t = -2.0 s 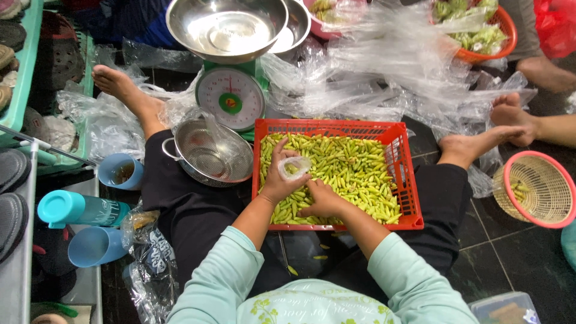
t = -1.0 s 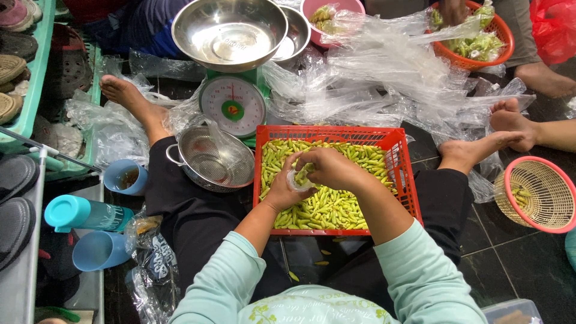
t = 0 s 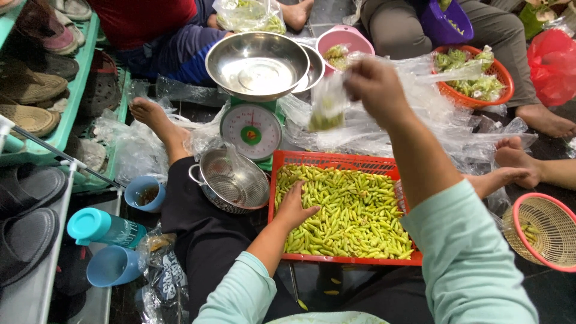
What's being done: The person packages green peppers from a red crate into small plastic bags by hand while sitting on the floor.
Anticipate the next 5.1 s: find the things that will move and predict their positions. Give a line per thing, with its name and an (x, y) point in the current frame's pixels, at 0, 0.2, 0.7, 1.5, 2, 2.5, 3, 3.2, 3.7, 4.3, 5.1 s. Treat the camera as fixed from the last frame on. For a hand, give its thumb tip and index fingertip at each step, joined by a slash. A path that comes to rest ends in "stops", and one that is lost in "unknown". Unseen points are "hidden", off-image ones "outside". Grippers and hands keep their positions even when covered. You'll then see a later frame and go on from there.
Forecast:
small clear plastic bag of green peppers: (328, 105) (305, 49) (270, 81) (270, 81) (273, 75) (289, 72) (326, 217) (341, 217) (358, 216) (349, 207) (333, 217)
left hand: (318, 208)/(303, 181) (313, 208)/(303, 183) (313, 206)/(305, 190) (313, 206)/(306, 194) (319, 205)/(312, 194) (316, 197)/(308, 182) (341, 229)/(342, 211) (340, 225)/(339, 221) (332, 225)/(333, 221) (323, 211)/(326, 205) (332, 208)/(331, 207)
right hand: (345, 82)/(344, 79) (332, 31)/(330, 25) (338, 184)/(340, 188) (327, 180)/(334, 171) (270, 77)/(282, 74) (311, 68)/(317, 65) (324, 204)/(325, 203) (359, 203)/(362, 199) (323, 246)/(313, 226) (414, 208)/(410, 205) (376, 224)/(371, 234)

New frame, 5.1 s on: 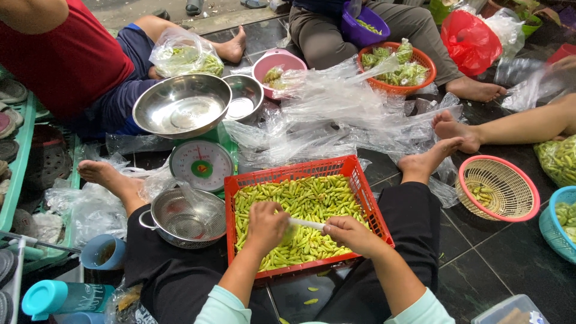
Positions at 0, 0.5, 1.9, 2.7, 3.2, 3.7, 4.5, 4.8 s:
small clear plastic bag of green peppers: (292, 229) (293, 238) (289, 229) (307, 245) (381, 125) hidden hidden hidden
left hand: (289, 220)/(289, 219) (291, 225)/(295, 222) (294, 231)/(297, 230) (306, 230)/(309, 229) (298, 241)/(304, 220) outside/(350, 321) (246, 208)/(247, 212) (277, 217)/(273, 213)
right hand: (326, 225)/(324, 236) (308, 214)/(304, 217) (294, 231)/(294, 227) (310, 221)/(313, 226) (409, 103)/(411, 106) (315, 201)/(313, 197) (274, 158)/(277, 153) (280, 158)/(286, 155)

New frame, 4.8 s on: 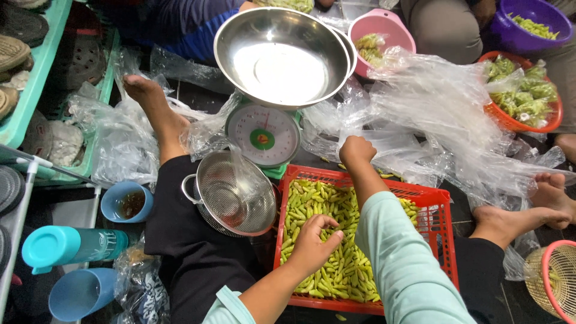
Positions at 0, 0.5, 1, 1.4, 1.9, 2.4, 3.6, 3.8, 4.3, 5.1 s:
small clear plastic bag of green peppers: (351, 126) (346, 193) (328, 229) (333, 230) (335, 238) (345, 250) (336, 237) (342, 246) (349, 265) (333, 235)
left hand: (341, 235)/(336, 227) (337, 228)/(339, 222) (353, 288)/(349, 263) (340, 257)/(346, 263) (333, 251)/(334, 254) (333, 250)/(336, 253) (341, 260)/(345, 261) (365, 284)/(364, 285) (324, 248)/(335, 243) (339, 239)/(336, 210)
right hand: (344, 149)/(351, 148) (350, 230)/(348, 225) (366, 261)/(360, 251) (353, 262)/(352, 256) (345, 264)/(343, 256) (340, 277)/(339, 263) (352, 275)/(346, 271) (345, 273)/(343, 275) (357, 279)/(358, 268) (353, 215)/(358, 200)

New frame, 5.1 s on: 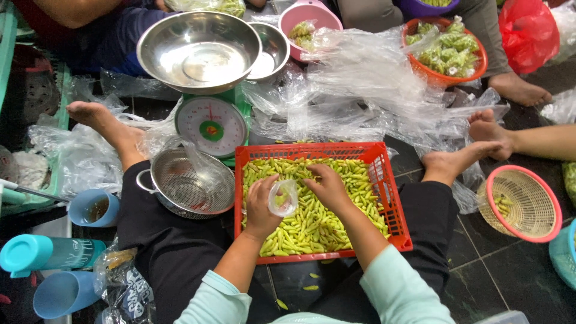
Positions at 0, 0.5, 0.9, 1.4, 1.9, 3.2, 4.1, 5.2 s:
small clear plastic bag of green peppers: (283, 197) (286, 196) (290, 190) (306, 185) (304, 183) (295, 182) stops
handful of green peppers: hidden hidden hidden hidden hidden (305, 173) (293, 180) hidden
left hand: (291, 200)/(278, 173) (297, 198)/(275, 172) (296, 195)/(279, 172) (312, 197)/(300, 168) (314, 197)/(287, 159) (311, 196)/(280, 162) (308, 192)/(276, 161) (306, 190)/(301, 176)
right hand: (303, 180)/(307, 167) (294, 208)/(294, 194) (308, 217)/(306, 201) (308, 188)/(310, 173) (319, 175)/(307, 157) (301, 191)/(295, 169) (302, 180)/(294, 171) (310, 188)/(309, 185)

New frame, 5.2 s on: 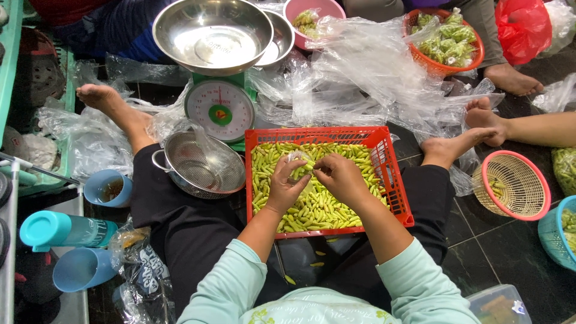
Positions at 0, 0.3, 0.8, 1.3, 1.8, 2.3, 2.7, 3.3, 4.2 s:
left hand: (312, 175)/(307, 161) (309, 175)/(307, 170) (309, 174)/(307, 170) (314, 179)/(310, 161) (295, 164)/(284, 144) (294, 170)/(289, 149) (284, 171)/(286, 155) (289, 161)/(284, 152) (289, 149)/(287, 148)
right hand: (317, 173)/(316, 169) (312, 173)/(316, 171) (408, 131)/(411, 123) (313, 172)/(312, 164) (314, 163)/(319, 153) (306, 170)/(308, 165) (318, 152)/(315, 149) (308, 214)/(304, 206) (307, 152)/(295, 138)

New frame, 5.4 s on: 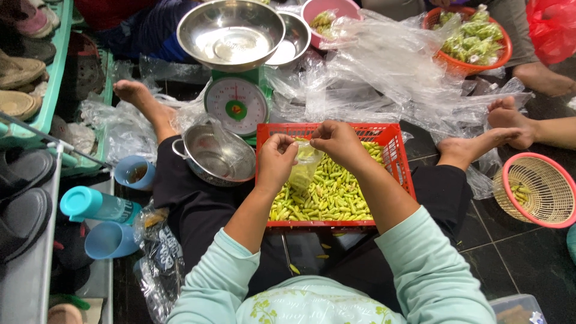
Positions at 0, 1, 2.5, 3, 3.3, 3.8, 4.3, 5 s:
small clear plastic bag of green peppers: (304, 165) outside (269, 17) (331, 201) (364, 176) (349, 197) (348, 212) (329, 180)
left hand: (296, 145)/(294, 144) (310, 181)/(309, 175) (295, 173)/(285, 158) (330, 194)/(332, 197) (335, 199)/(335, 200) (323, 193)/(323, 187) (344, 187)/(349, 186) (314, 189)/(320, 185)
right hand: (313, 145)/(312, 139) outside outside (377, 145)/(370, 143) (339, 205)/(325, 177) (357, 188)/(356, 197) (346, 184)/(339, 182) (322, 197)/(323, 187)

